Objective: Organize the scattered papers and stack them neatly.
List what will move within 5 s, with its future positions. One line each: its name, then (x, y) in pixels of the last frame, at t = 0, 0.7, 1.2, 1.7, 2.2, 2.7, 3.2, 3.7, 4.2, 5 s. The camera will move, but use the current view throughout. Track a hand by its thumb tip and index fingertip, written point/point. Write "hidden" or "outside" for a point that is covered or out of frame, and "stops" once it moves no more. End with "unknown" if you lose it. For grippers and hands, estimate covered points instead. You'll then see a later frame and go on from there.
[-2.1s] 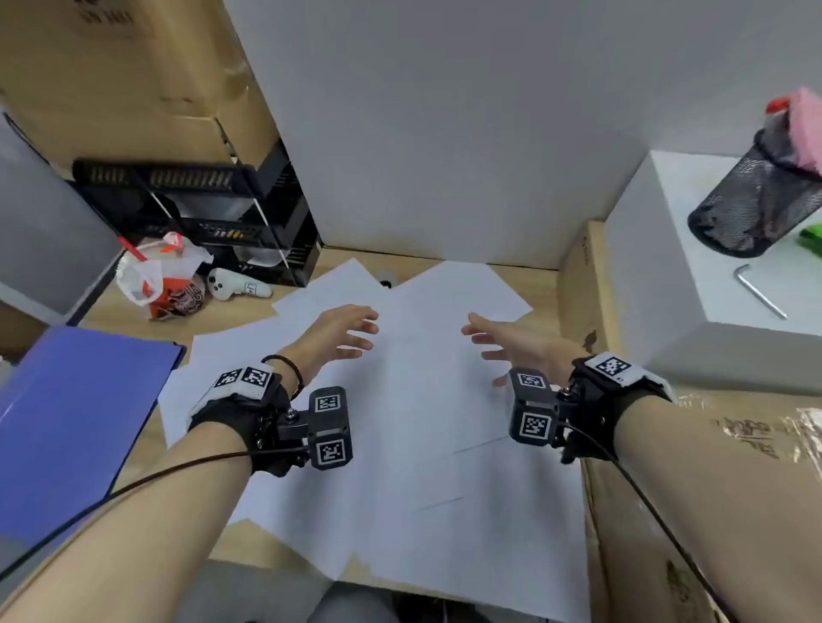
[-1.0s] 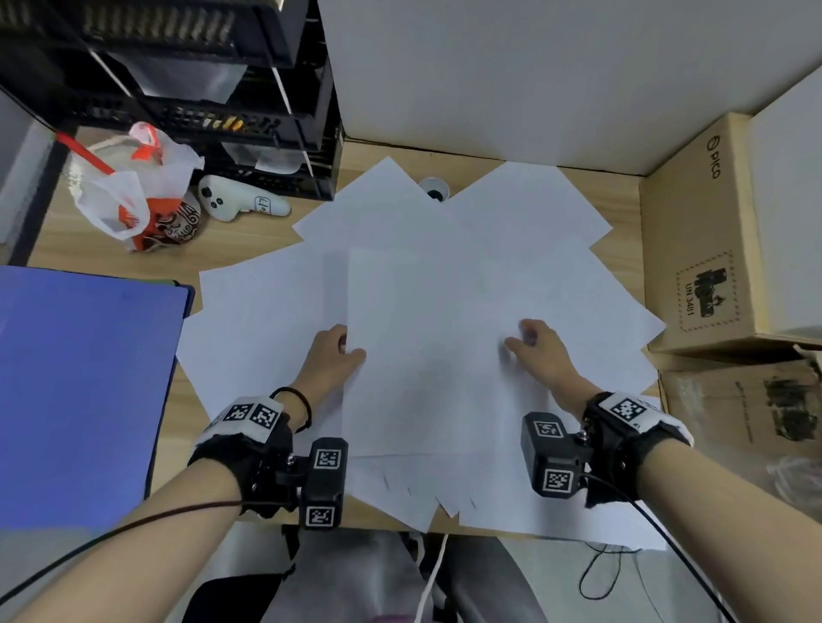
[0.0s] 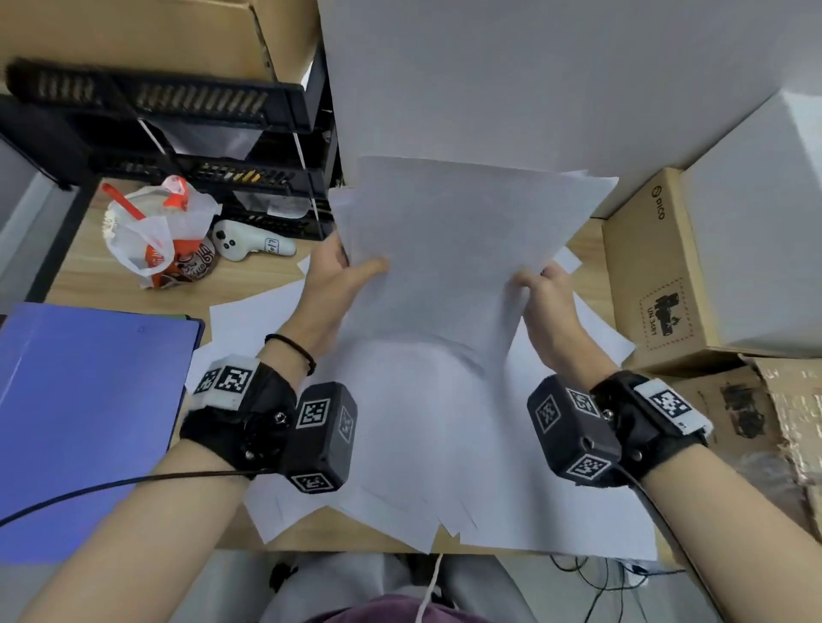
stack of white paper: (452, 254) (432, 324) (446, 381) (389, 395) (329, 397) (361, 387) (361, 383) (375, 309) (462, 335) (456, 308)
left hand: (386, 267)/(383, 237) (333, 307)/(325, 291) (321, 375)/(287, 325) (297, 346)/(305, 339) (236, 383)/(243, 366) (268, 379)/(246, 360) (319, 363)/(310, 350) (377, 312)/(376, 287) (437, 303)/(433, 291) (412, 310)/(403, 289)
right hand: (510, 287)/(496, 263) (482, 315)/(468, 319) (482, 384)/(476, 385) (430, 354)/(435, 365) (360, 349)/(363, 335) (405, 353)/(395, 349) (397, 369)/(394, 360) (410, 320)/(397, 317) (523, 333)/(506, 342) (510, 338)/(498, 311)

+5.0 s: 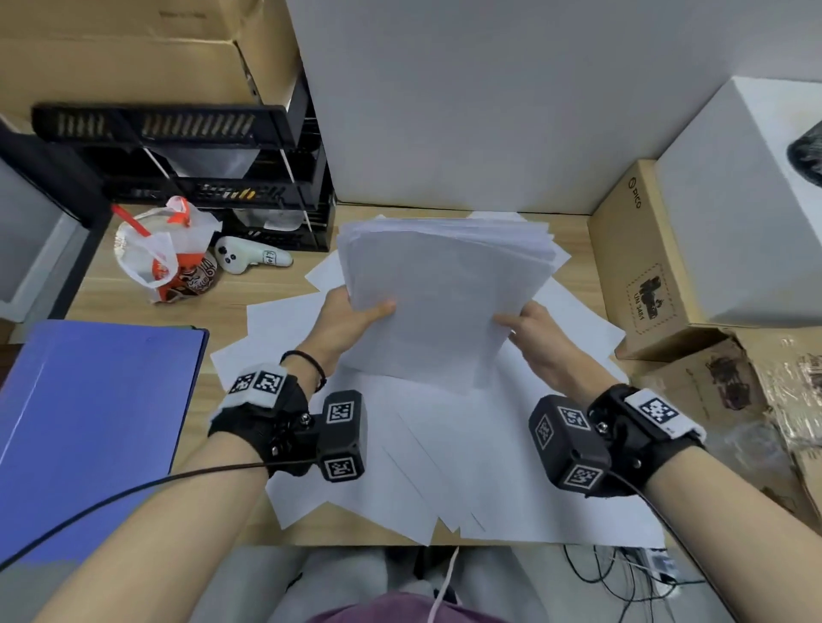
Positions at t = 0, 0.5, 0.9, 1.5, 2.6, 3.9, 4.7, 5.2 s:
stack of white paper: (439, 298) (424, 283) (415, 269) (429, 289) (383, 341) (178, 406) (134, 418) (188, 390)
left hand: (396, 301)/(389, 284) (385, 295)/(379, 257) (367, 283)/(368, 267) (361, 294)/(370, 290) (315, 353)/(320, 349) (177, 467)/(183, 458) (142, 473)/(166, 496) (283, 424)/(278, 408)
right hand: (493, 324)/(481, 300) (487, 300)/(478, 278) (480, 278)/(470, 269) (504, 319)/(503, 319) (470, 330)/(465, 327) (289, 392)/(284, 388) (328, 401)/(331, 390) (378, 370)/(368, 357)

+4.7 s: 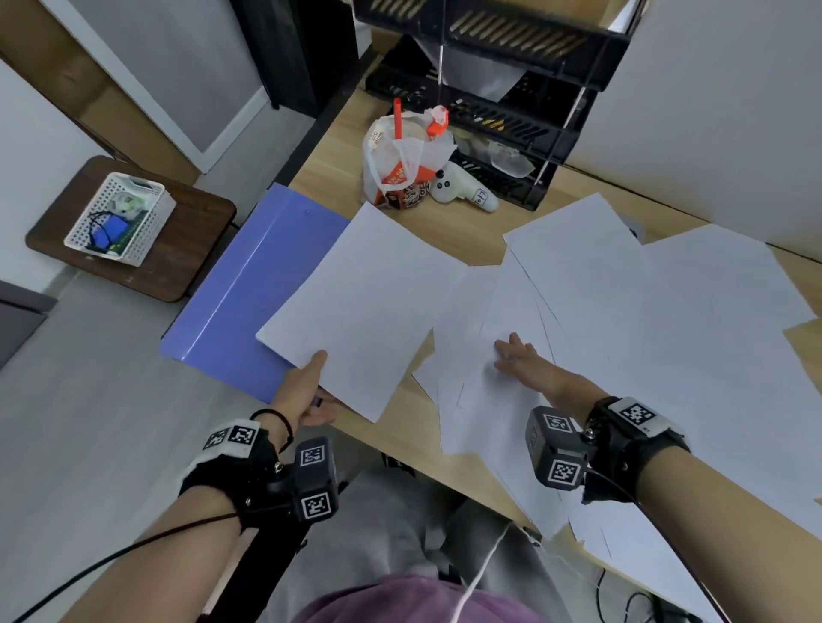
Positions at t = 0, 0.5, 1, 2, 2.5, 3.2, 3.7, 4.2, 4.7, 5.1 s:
stack of white paper: (363, 308) (401, 293) stops
stack of white paper: hidden hidden (567, 365) (700, 330) outside (613, 383) (594, 382) (578, 403) (616, 447) (608, 372)
left hand: (326, 352)/(331, 379) (450, 364)/(440, 346) (533, 371)/(494, 337) (692, 316)/(686, 333) outside (523, 405)/(517, 412) (486, 318)/(484, 302) (539, 333)/(546, 338) (610, 384)/(607, 375) (565, 299)/(561, 294)
right hand: (497, 361)/(493, 350) (562, 354)/(550, 336) (652, 389)/(636, 368) (646, 385)/(649, 364) (686, 401)/(674, 386) (722, 420)/(693, 446) (714, 452)/(717, 463) (704, 439)/(698, 435) (729, 429)/(736, 460) (720, 481)/(718, 486)

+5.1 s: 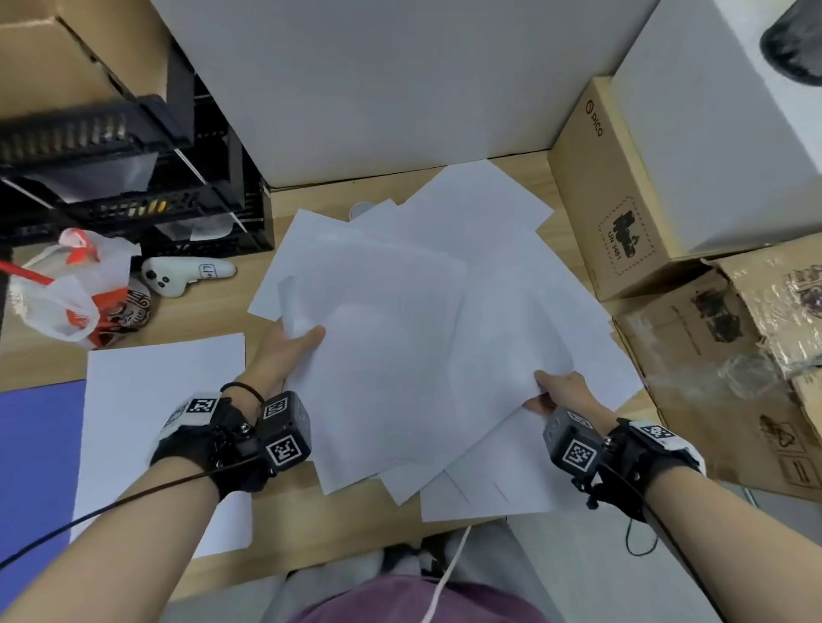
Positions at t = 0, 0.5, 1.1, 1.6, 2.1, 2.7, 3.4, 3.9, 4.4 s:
stack of white paper: (405, 360) (417, 382) (394, 220) (386, 266) (404, 263) (377, 273) (379, 302) (377, 319) (267, 428)
left hand: (326, 326)/(322, 322) (372, 335)/(357, 318) (311, 197)/(295, 179) (340, 266)/(320, 235) (340, 276)/(335, 256) (317, 270)/(305, 247) (313, 298)/(313, 279) (305, 302)/(314, 286) (178, 439)/(177, 410)
right hand: (536, 382)/(537, 387) (489, 324)/(480, 313) (468, 250)/(452, 230) (451, 264)/(444, 241) (460, 294)/(449, 266) (449, 297)/(441, 270) (437, 299)/(431, 279) (435, 309)/(419, 293) (317, 426)/(321, 413)

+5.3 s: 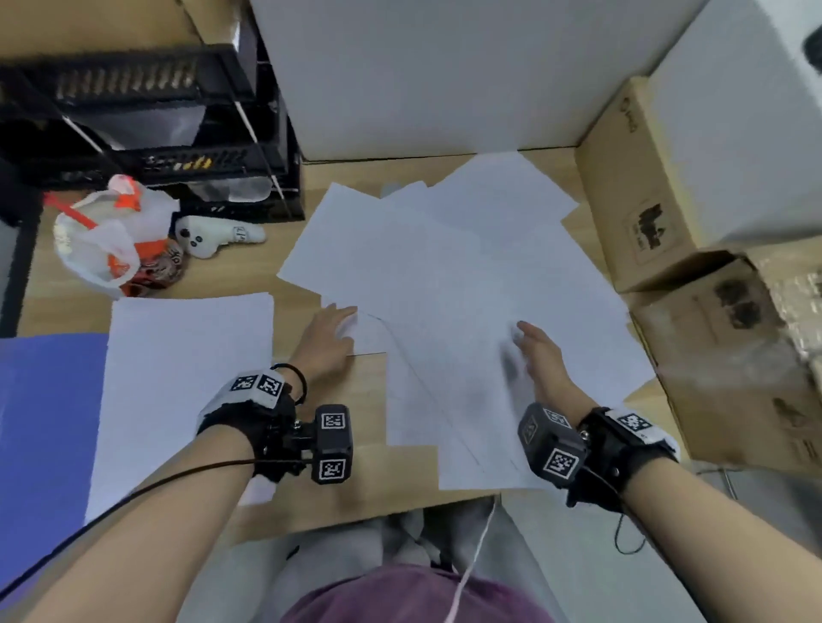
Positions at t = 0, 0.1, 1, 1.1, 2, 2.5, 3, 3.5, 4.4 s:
stack of white paper: (450, 392) (450, 392) (486, 397) (486, 399) (439, 400) (477, 396) (487, 416) (503, 411) (452, 334)
left hand: (345, 341)/(356, 310) (373, 330)/(382, 302) (429, 334)/(425, 308) (444, 343)/(435, 316) (393, 375)/(394, 365) (433, 354)/(431, 344) (460, 376)/(461, 349) (490, 377)/(471, 331) (357, 314)/(347, 300)
right hand: (515, 343)/(512, 325) (531, 367)/(529, 349) (571, 389)/(587, 382) (558, 385)/(575, 379) (537, 364)/(537, 361) (585, 408)/(593, 414) (549, 405)/(557, 409) (549, 396)/(545, 379) (505, 307)/(496, 303)

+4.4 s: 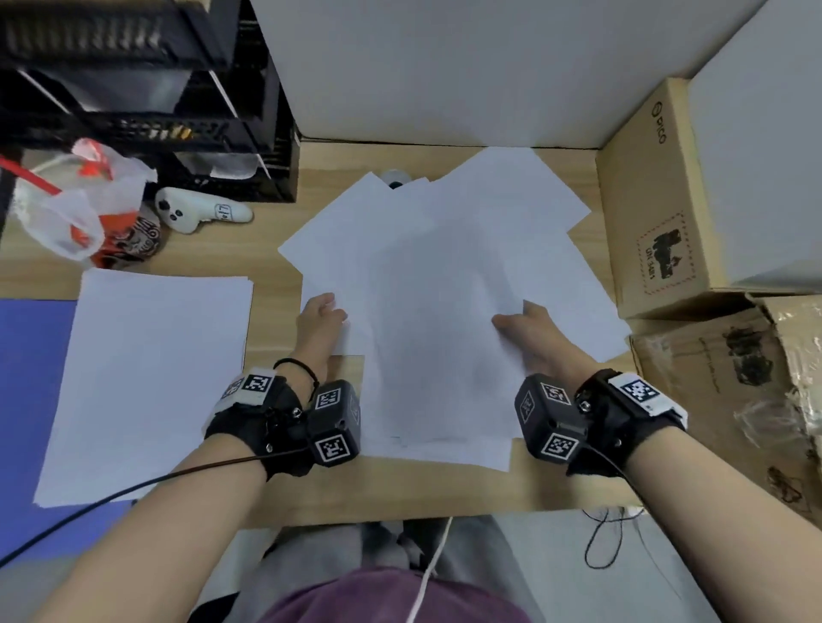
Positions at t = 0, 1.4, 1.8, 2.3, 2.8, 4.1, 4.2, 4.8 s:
stack of white paper: (439, 344) (383, 339) (405, 250) (508, 304) (524, 358) (442, 239) (444, 243) (435, 244)
left hand: (340, 312)/(334, 294) (331, 324)/(311, 307) (290, 304)/(286, 295) (352, 289)/(349, 271) (480, 309)/(463, 289) (390, 254)/(366, 213) (387, 254)/(364, 217) (356, 260)/(365, 239)
right hand: (497, 326)/(489, 319) (402, 293)/(420, 277) (449, 239)/(450, 228) (565, 291)/(579, 313) (578, 374)/(580, 372) (518, 258)/(509, 230) (517, 272)/(507, 243) (507, 276)/(492, 275)

